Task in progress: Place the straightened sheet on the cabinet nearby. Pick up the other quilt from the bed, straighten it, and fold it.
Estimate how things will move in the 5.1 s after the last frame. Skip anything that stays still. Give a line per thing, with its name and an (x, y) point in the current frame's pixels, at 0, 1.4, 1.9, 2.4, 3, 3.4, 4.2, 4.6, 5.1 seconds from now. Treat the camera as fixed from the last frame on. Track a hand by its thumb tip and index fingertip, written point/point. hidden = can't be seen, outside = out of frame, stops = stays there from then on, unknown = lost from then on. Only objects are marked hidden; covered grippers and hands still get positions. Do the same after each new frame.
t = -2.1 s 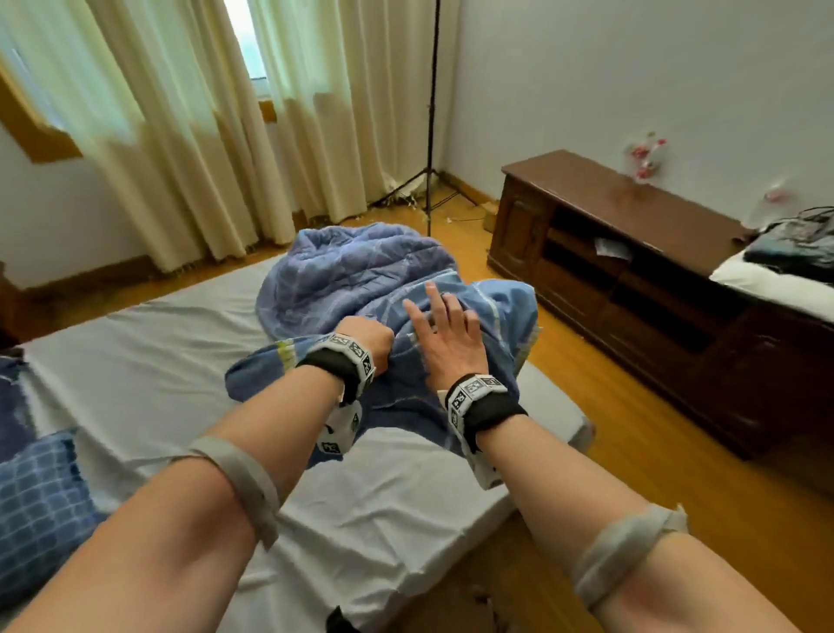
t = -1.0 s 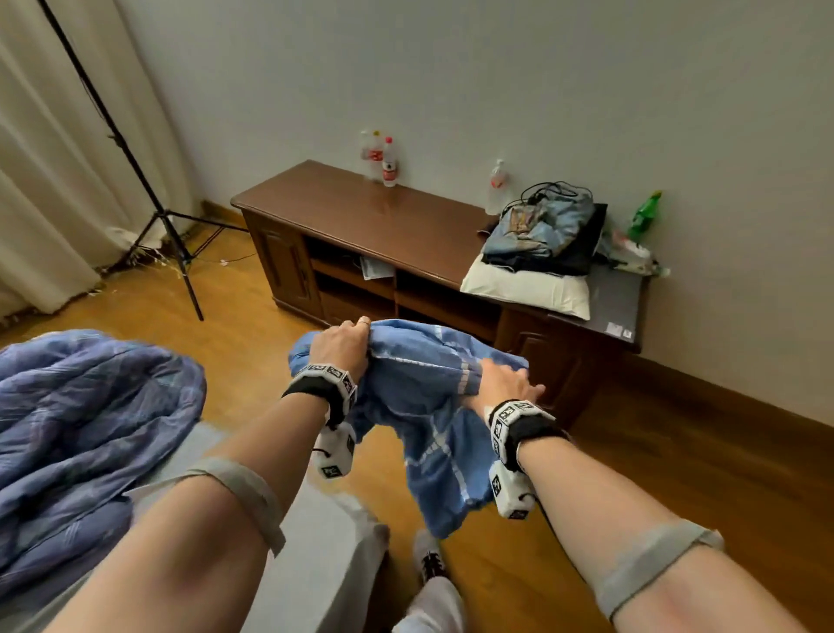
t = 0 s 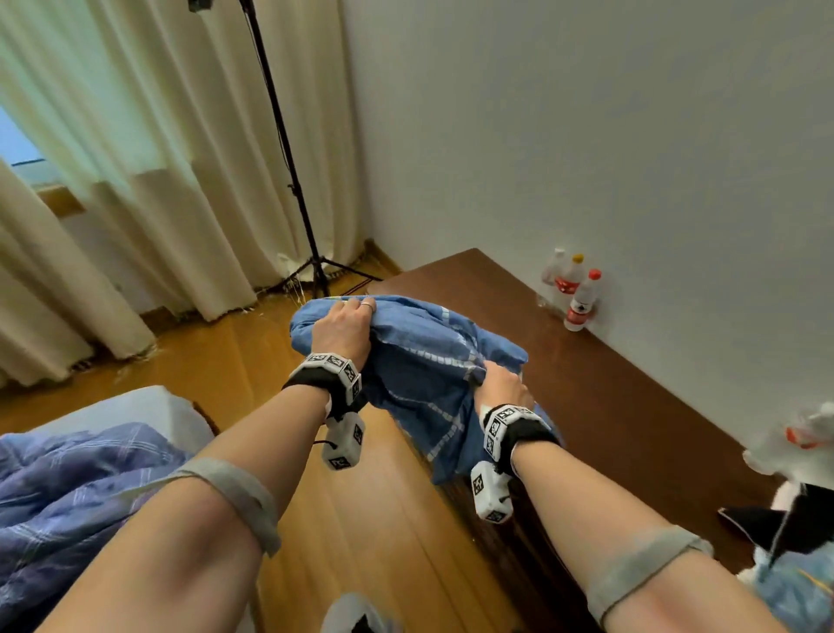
blue sheet with yellow and white stripes: (420, 365) (438, 235) (432, 250) (456, 247) (452, 244) (443, 221) (374, 235) hidden hidden
left hand: (364, 326)/(369, 302) (439, 263)/(446, 263) (420, 268)/(416, 277) (436, 258)/(436, 246) (433, 265)/(439, 256) (429, 251)/(440, 242) (268, 375)/(282, 398) (184, 537)/(185, 573) outside
right hand: (481, 376)/(478, 375) (474, 272)/(485, 274) (425, 281)/(465, 294) (437, 272)/(467, 292) (438, 284)/(442, 311) (426, 270)/(440, 292) (202, 389)/(195, 427) (113, 532)/(68, 587) outside

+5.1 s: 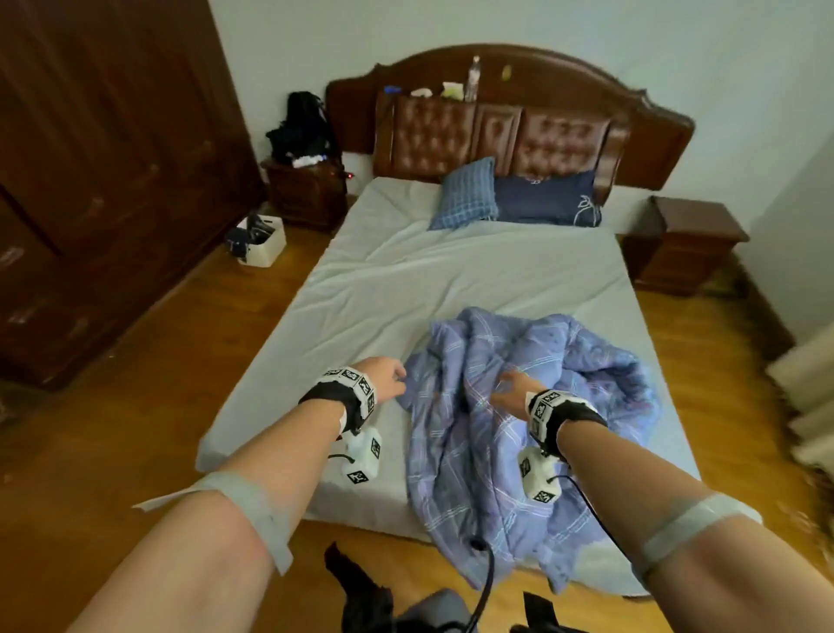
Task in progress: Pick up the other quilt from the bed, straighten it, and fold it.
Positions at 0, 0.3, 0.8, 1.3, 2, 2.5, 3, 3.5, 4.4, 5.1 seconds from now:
purple plaid quilt: (515, 424) (515, 424) (515, 424) (515, 424) (520, 377) (508, 367) (481, 383) (470, 392) (359, 334) (333, 296)
left hand: (402, 386)/(402, 374) (437, 367)/(438, 359) (488, 343)/(491, 341) (474, 349)/(478, 343) (505, 363)/(487, 367) (461, 331)/(443, 331) (434, 323)/(423, 325) (397, 342)/(413, 319) (275, 277)/(294, 282) (266, 226)/(264, 230)
right hand: (486, 402)/(501, 379) (510, 388)/(522, 368) (565, 394)/(594, 395) (512, 398)/(539, 401) (523, 287)/(525, 298) (465, 368)/(492, 385) (376, 411)/(442, 399) (390, 428)/(397, 422) (244, 319)/(296, 321) (249, 290)/(264, 292)

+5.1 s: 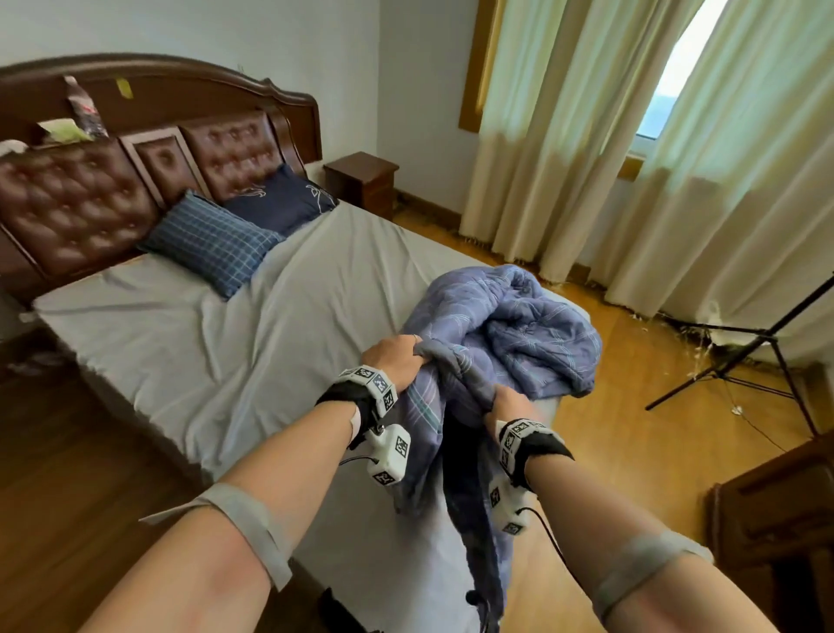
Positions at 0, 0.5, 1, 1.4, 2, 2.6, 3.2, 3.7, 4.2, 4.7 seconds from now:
purple plaid quilt: (476, 359) (400, 367) (332, 406) (236, 359) (200, 287) (155, 226) (125, 214) (109, 228) (88, 182) (85, 152)
left hand: (426, 351)/(419, 360) (337, 392)/(333, 385) (238, 455)/(236, 441) (124, 358)/(136, 356) (70, 270)/(71, 277) (81, 180)/(106, 173) (86, 230)/(88, 244) (68, 220)/(80, 220) (62, 161)/(69, 158) (68, 148)/(76, 146)
right hand: (489, 414)/(482, 406) (429, 444)/(423, 443) (340, 534)/(349, 530) (227, 424)/(252, 420) (166, 282)/(183, 274) (87, 224)/(92, 225) (33, 248)/(62, 251) (43, 250)/(62, 250) (55, 207)/(65, 207) (53, 164)/(60, 163)

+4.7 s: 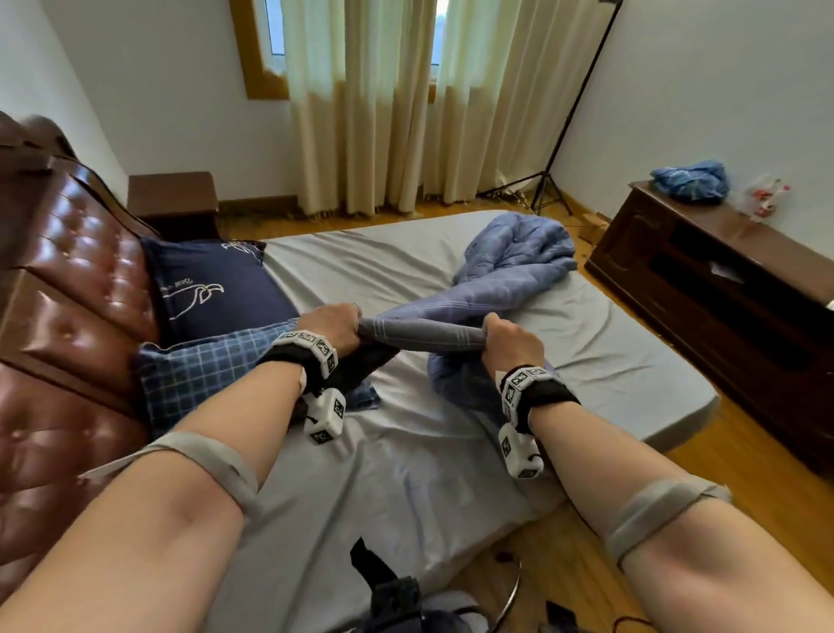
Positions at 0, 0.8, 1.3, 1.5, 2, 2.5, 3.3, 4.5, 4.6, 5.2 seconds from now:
purple plaid quilt: (489, 300) (495, 332) (486, 325) (482, 327) (487, 324) (485, 337) (507, 312) (516, 301) (504, 310) (504, 305)
left hand: (374, 338)/(356, 333) (359, 401)/(340, 395) (310, 413)/(306, 405) (377, 440)/(360, 385) (436, 398)/(448, 382) (362, 387)/(376, 375) (508, 349)/(524, 334) (568, 344)/(569, 341) (563, 354)/(567, 345) (624, 345)/(609, 333)
right hand: (492, 340)/(487, 335) (506, 418)/(507, 413) (487, 407)/(483, 402) (460, 415)/(459, 408) (487, 412)/(483, 400) (476, 429)/(472, 432) (540, 387)/(546, 382) (589, 356)/(575, 341) (597, 373)/(587, 362) (644, 326)/(632, 322)

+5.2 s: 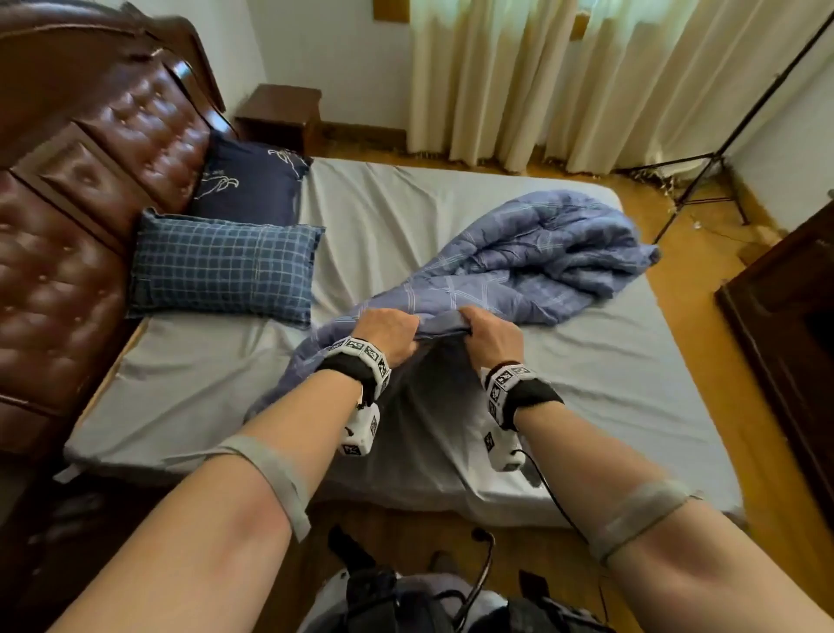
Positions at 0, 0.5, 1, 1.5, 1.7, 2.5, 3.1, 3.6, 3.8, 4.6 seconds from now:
purple plaid quilt: (482, 281) (502, 286) (501, 307) (511, 329) (517, 349) (528, 326) (528, 326) (528, 326) (528, 326) (519, 284)
left hand: (415, 334)/(417, 315) (432, 340)/(441, 328) (633, 381)/(643, 369) (665, 404)/(670, 368) (771, 416)/(708, 360) outside outside/(801, 188) (739, 180)/(715, 190) (738, 188)/(719, 205) (633, 242)/(632, 267)
right hand: (469, 325)/(462, 315) (541, 353)/(540, 337) (681, 368)/(671, 355) (772, 363)/(749, 341) (782, 408)/(750, 383) outside outside (727, 172)/(697, 161) (723, 178)/(693, 175) (634, 235)/(596, 234)

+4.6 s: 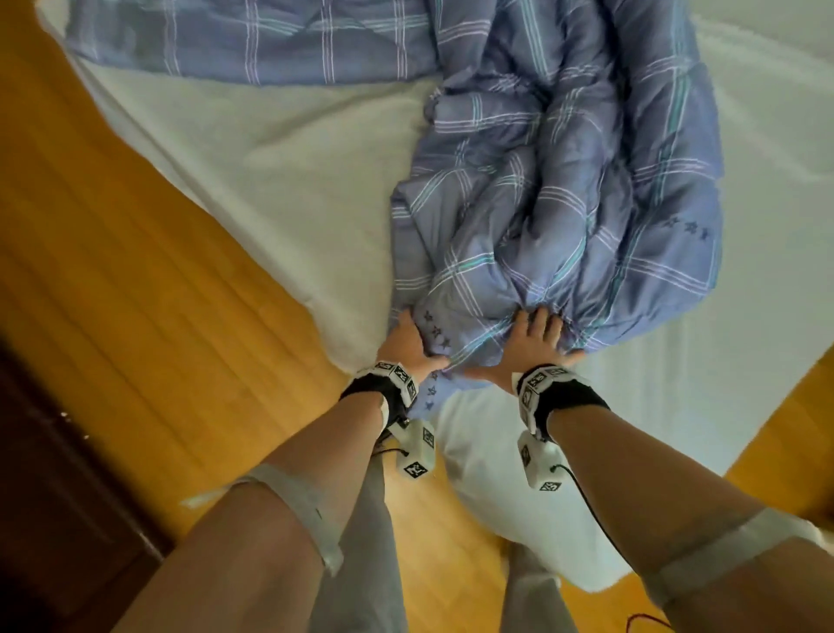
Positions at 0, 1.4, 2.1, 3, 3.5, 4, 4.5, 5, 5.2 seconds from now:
purple plaid quilt: (534, 170) (614, 126) (671, 114) outside (697, 130) (675, 148) (681, 172) (658, 149) (635, 161)
left hand: (450, 362)/(408, 315) outside outside outside outside outside outside outside outside
right hand: (459, 369)/(527, 311) outside outside outside outside outside outside outside outside

